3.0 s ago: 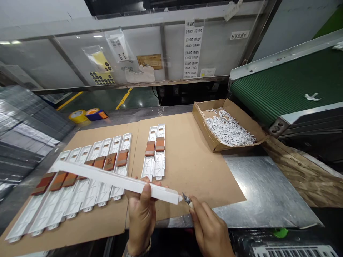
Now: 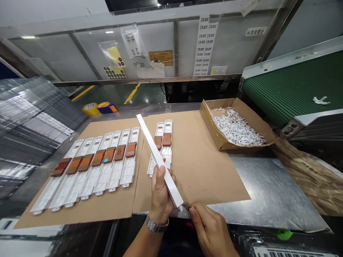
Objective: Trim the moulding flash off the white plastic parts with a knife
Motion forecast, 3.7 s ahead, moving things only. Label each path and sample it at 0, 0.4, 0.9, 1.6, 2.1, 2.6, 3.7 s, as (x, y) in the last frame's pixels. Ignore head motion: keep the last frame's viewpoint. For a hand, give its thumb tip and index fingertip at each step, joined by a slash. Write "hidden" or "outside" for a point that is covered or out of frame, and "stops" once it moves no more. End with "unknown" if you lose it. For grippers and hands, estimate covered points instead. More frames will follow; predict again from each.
long white plastic part: (159, 161) (160, 161) (161, 162) (157, 157) (141, 160) (130, 163) (131, 164)
small trimming knife: (187, 208) (188, 208) (188, 208) (192, 214) (201, 200) (190, 195) (193, 195)
left hand: (165, 164)/(166, 161) (166, 163)/(166, 163) (166, 164)/(167, 165) (167, 164)/(163, 160) (166, 171)/(155, 167) (171, 173)/(148, 167) (172, 173)/(148, 170)
right hand: (192, 210)/(192, 222) (192, 209)/(193, 223) (192, 208)/(193, 220) (196, 216)/(190, 221) (203, 208)/(198, 191) (193, 203)/(191, 188) (196, 201)/(193, 187)

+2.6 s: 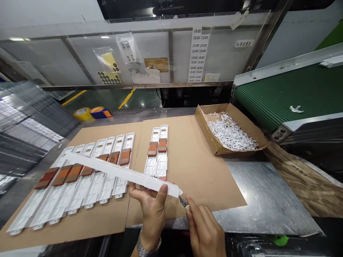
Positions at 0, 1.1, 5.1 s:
long white plastic part: (122, 173) (124, 174) (194, 192)
small trimming knife: (186, 205) (189, 205) (225, 179)
left hand: (166, 183)/(143, 176) (166, 182)/(142, 179) (206, 205)/(209, 186)
right hand: (189, 213)/(187, 198) (192, 211)/(189, 196) (223, 177)/(217, 176)

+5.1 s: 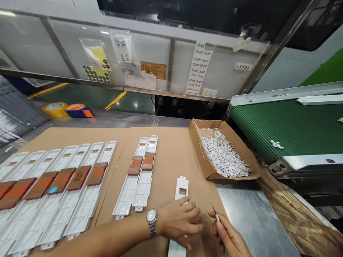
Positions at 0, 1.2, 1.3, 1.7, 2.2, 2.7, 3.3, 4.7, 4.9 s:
long white plastic part: (178, 232) (178, 207) (178, 208) (178, 207) (178, 205) (178, 203) (178, 203) (178, 206) (178, 207)
small trimming knife: (217, 217) (189, 195) (189, 195) (188, 193) (189, 190) (188, 184) (178, 169) (190, 193) (189, 192)
left hand: (192, 254)/(197, 224) (178, 218)/(183, 210) (179, 219)/(183, 210) (178, 219)/(184, 210) (179, 218)/(183, 210) (178, 215)/(183, 211) (177, 216)/(183, 211) (180, 219)/(183, 211) (180, 219)/(183, 211)
right hand: (215, 216)/(207, 210) (189, 194)/(192, 199) (189, 194)/(192, 199) (189, 190)/(194, 198) (189, 187)/(195, 190) (189, 182)/(191, 183) (179, 176)/(181, 177) (190, 191)/(195, 195) (189, 189)/(194, 194)

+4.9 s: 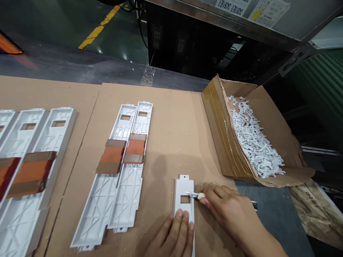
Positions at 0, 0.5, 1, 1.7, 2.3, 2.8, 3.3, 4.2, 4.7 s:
long white plastic part: (184, 217) (184, 217) (184, 218) (184, 219) (184, 221) (185, 233) (183, 228) (174, 226) (174, 227)
small trimming knife: (202, 196) (202, 197) (201, 197) (200, 194) (200, 181) (234, 204) (217, 211) (187, 223) (186, 220)
left hand: (188, 244)/(191, 224) (191, 244)/(192, 225) (185, 244)/(191, 225) (186, 243)/(192, 225) (185, 242)/(192, 225) outside/(196, 234) outside/(190, 234) outside/(180, 232) outside/(180, 231)
right hand: (203, 196)/(207, 198) (205, 197)/(207, 201) (204, 198)/(206, 202) (203, 194)/(209, 196) (198, 180)/(203, 181) (236, 208)/(227, 201) unknown

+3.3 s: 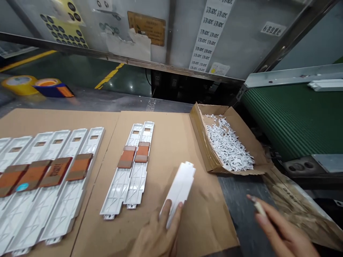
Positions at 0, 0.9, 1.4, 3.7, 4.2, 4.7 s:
long white plastic part: (175, 203) (170, 212) (170, 212) (143, 229) outside outside
small trimming knife: (198, 190) (178, 201) (178, 201) hidden hidden outside
left hand: (167, 227)/(179, 205) (177, 241)/(174, 213) (177, 240)/(174, 213) (132, 218)/(156, 218) outside/(138, 237) outside

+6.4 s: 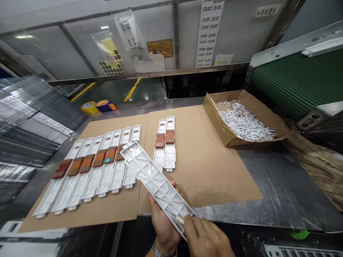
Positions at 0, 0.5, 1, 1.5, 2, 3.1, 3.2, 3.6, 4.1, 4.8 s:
long white plastic part: (158, 188) (172, 190) (186, 192) (192, 196) (195, 196) (198, 182) stops
small trimming knife: (181, 220) (206, 187) hidden hidden hidden (204, 172) stops
right hand: (193, 224)/(187, 218) (204, 195)/(199, 195) (216, 173)/(213, 172) (230, 185)/(231, 168) (211, 164)/(209, 157) (206, 175)/(203, 172) (204, 176)/(203, 173) (204, 174)/(203, 173) (209, 172)/(203, 171) (204, 172)/(203, 172)

